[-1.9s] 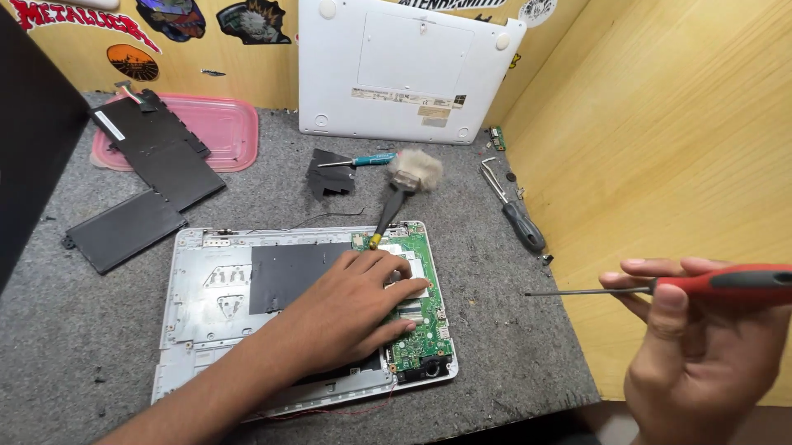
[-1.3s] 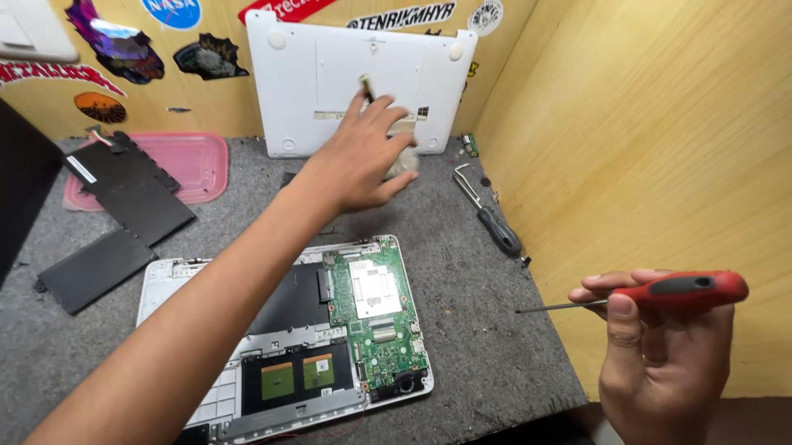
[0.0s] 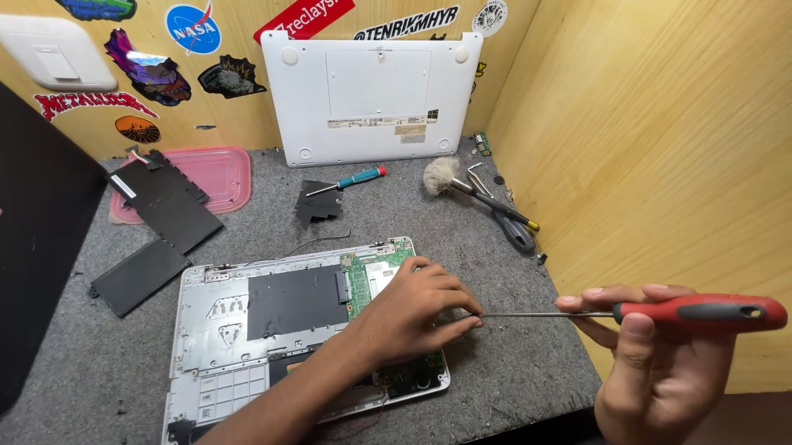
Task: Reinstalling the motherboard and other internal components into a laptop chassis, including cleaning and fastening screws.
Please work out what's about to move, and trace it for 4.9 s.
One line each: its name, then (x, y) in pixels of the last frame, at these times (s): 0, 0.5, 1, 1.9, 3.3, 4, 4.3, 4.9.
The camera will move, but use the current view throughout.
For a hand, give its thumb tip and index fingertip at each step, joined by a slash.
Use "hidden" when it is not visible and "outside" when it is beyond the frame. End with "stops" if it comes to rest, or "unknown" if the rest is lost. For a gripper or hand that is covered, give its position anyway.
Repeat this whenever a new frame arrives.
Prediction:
red-handled long screwdriver: (656, 314) (694, 193) (566, 230) (540, 235) (495, 263) (541, 233) (529, 241) (526, 240)
left hand: (478, 328)/(479, 318) (425, 281)/(439, 264) (372, 278)/(373, 271) (376, 283)/(369, 284) (374, 287)/(356, 295) (365, 267)/(363, 270) stops
right hand: (640, 312)/(654, 295) (755, 194)/(717, 187) (597, 220)/(584, 212) (560, 231)/(572, 217) (472, 264)/(494, 246) (571, 227)/(569, 217) (529, 234)/(546, 221) (538, 231)/(544, 225)

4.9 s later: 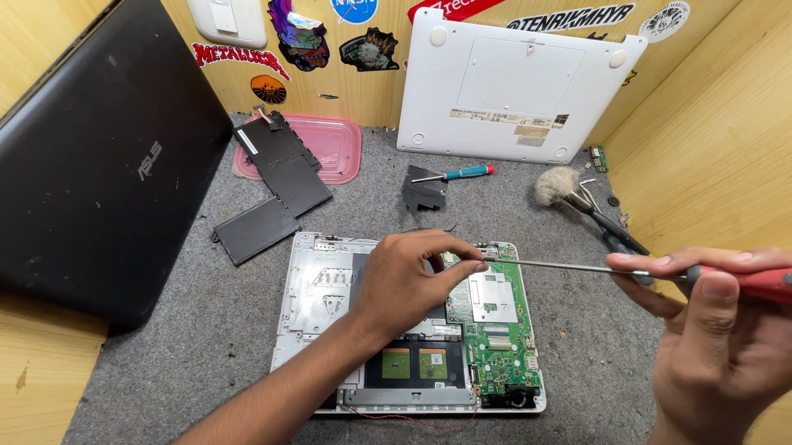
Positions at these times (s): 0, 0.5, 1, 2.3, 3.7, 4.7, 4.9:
red-handled long screwdriver: (699, 278) (701, 278) (696, 278) (689, 278) (601, 139) (623, 160) (593, 166)
left hand: (484, 265)/(480, 264) (486, 265)/(482, 264) (483, 263)/(479, 264) (478, 264)/(474, 262) (472, 301)/(460, 235) (480, 310)/(467, 265) (482, 313)/(451, 270)
right hand: (725, 272)/(727, 266) (730, 274)/(738, 266) (727, 274)/(732, 268) (674, 281)/(705, 266) (578, 138)/(594, 128) (610, 145)/(624, 145) (577, 156)/(592, 154)

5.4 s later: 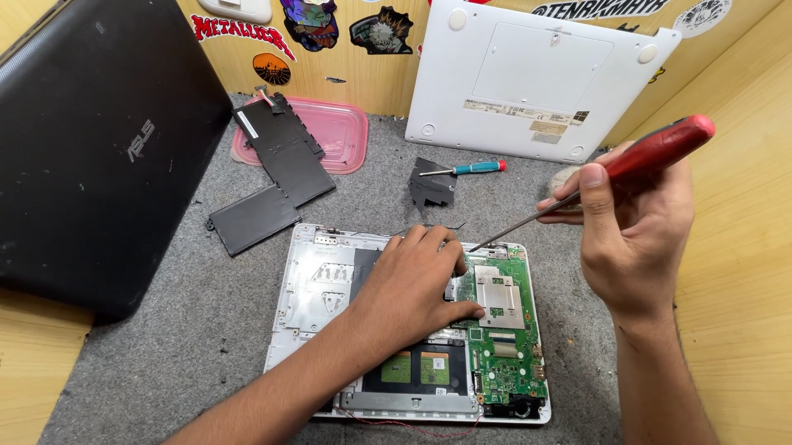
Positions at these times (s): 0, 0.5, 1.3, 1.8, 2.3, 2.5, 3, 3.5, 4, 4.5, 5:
red-handled long screwdriver: (606, 174) (615, 173) (613, 175) (602, 177) (599, 177) (595, 177) (589, 180) (639, 169) (566, 138) (455, 150) (488, 209)
small teal screwdriver with red cap: (467, 168) (467, 168) (467, 168) (467, 168) (467, 168) (467, 168) (467, 168) (467, 168) (467, 168) (453, 170) (505, 151)
left hand: (483, 319)/(456, 273) (483, 320)/(463, 253) (483, 319)/(462, 240) (485, 319)/(463, 239) (486, 318)/(464, 241) (486, 320)/(464, 241) (483, 319)/(462, 242) (468, 256)/(465, 241) (469, 254)/(462, 256) (455, 263)/(451, 253) (456, 258)/(455, 245)
right hand: (590, 165)/(606, 164) (599, 164)/(615, 162) (599, 164)/(615, 162) (586, 167)/(602, 166) (580, 170)/(595, 165) (571, 169)/(593, 165) (564, 172)/(587, 168) (626, 157)/(642, 151) (550, 161)/(554, 135) (471, 164)/(465, 163) (506, 152)/(506, 136)

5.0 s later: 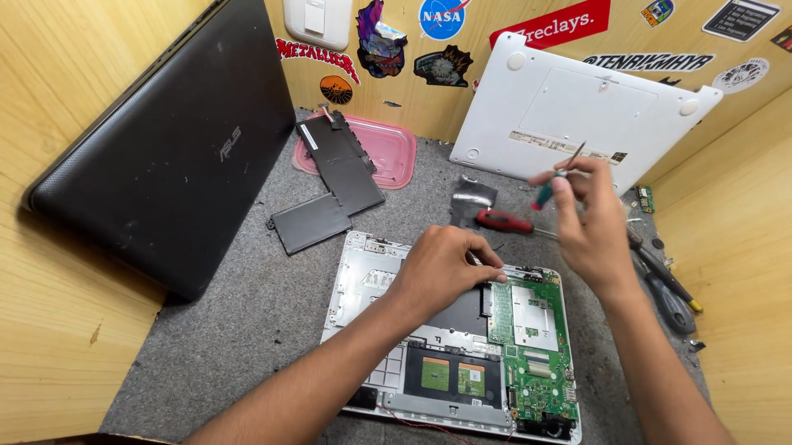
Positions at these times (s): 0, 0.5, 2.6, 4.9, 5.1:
small teal screwdriver with red cap: (556, 182) (693, 252) (412, 230) hidden (662, 272)
left hand: (500, 278)/(500, 265) (539, 295)/(517, 289) (522, 317)/(509, 308) (514, 269)/(510, 267) (514, 262)/(504, 262)
right hand: (555, 183)/(556, 168) (630, 294)/(663, 231) (567, 295)/(542, 272) unknown

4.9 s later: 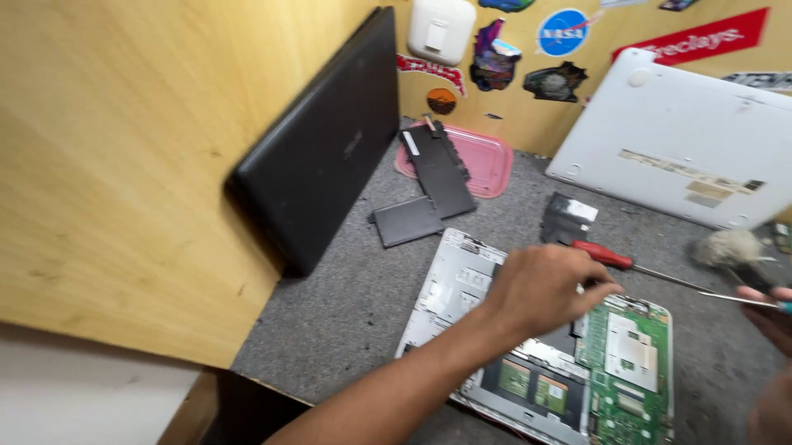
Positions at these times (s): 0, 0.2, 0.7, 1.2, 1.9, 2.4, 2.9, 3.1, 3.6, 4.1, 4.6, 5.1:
small teal screwdriver with red cap: hidden outside (758, 310) (757, 310) (734, 304) (745, 306) (761, 306) (768, 309) (754, 307) (769, 309) (723, 261) (710, 268)
left hand: (613, 292)/(607, 290) (612, 285)/(600, 284) (620, 309)/(602, 310) (621, 314)/(604, 315) (617, 310)/(606, 312) (624, 313)/(614, 313) (631, 310)/(623, 304) (632, 311)/(621, 306) (631, 311)/(619, 309) (649, 325)/(646, 261) (608, 317)/(604, 279) (598, 302)/(603, 282)

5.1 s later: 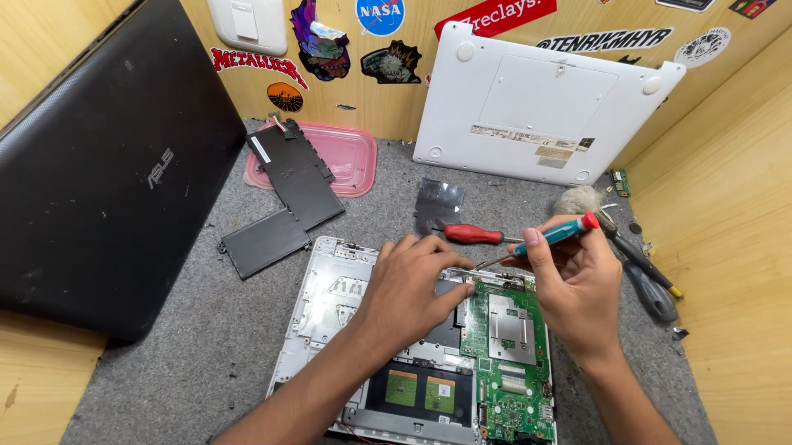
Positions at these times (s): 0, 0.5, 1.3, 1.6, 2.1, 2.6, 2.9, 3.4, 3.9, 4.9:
small teal screwdriver with red cap: (542, 240) (540, 241) (535, 241) (535, 239) (529, 242) (526, 245) (526, 239) (521, 239) (518, 243) (519, 247)
left hand: (466, 287)/(468, 265) (464, 289)/(466, 271) (463, 288)/(465, 270) (464, 288)/(465, 270) (475, 280)/(476, 274) (478, 280)/(477, 277) (479, 281)/(476, 277) (480, 239)/(498, 217) (525, 234)/(541, 213) (522, 230)/(546, 228)
right hand: (530, 235)/(537, 232) (530, 233)/(538, 234) (525, 233)/(533, 234) (522, 234)/(530, 235) (514, 242)/(525, 240) (503, 249)/(518, 245) (513, 245)/(517, 239) (499, 244)/(507, 242) (499, 249)/(512, 250) (508, 258)/(509, 215)

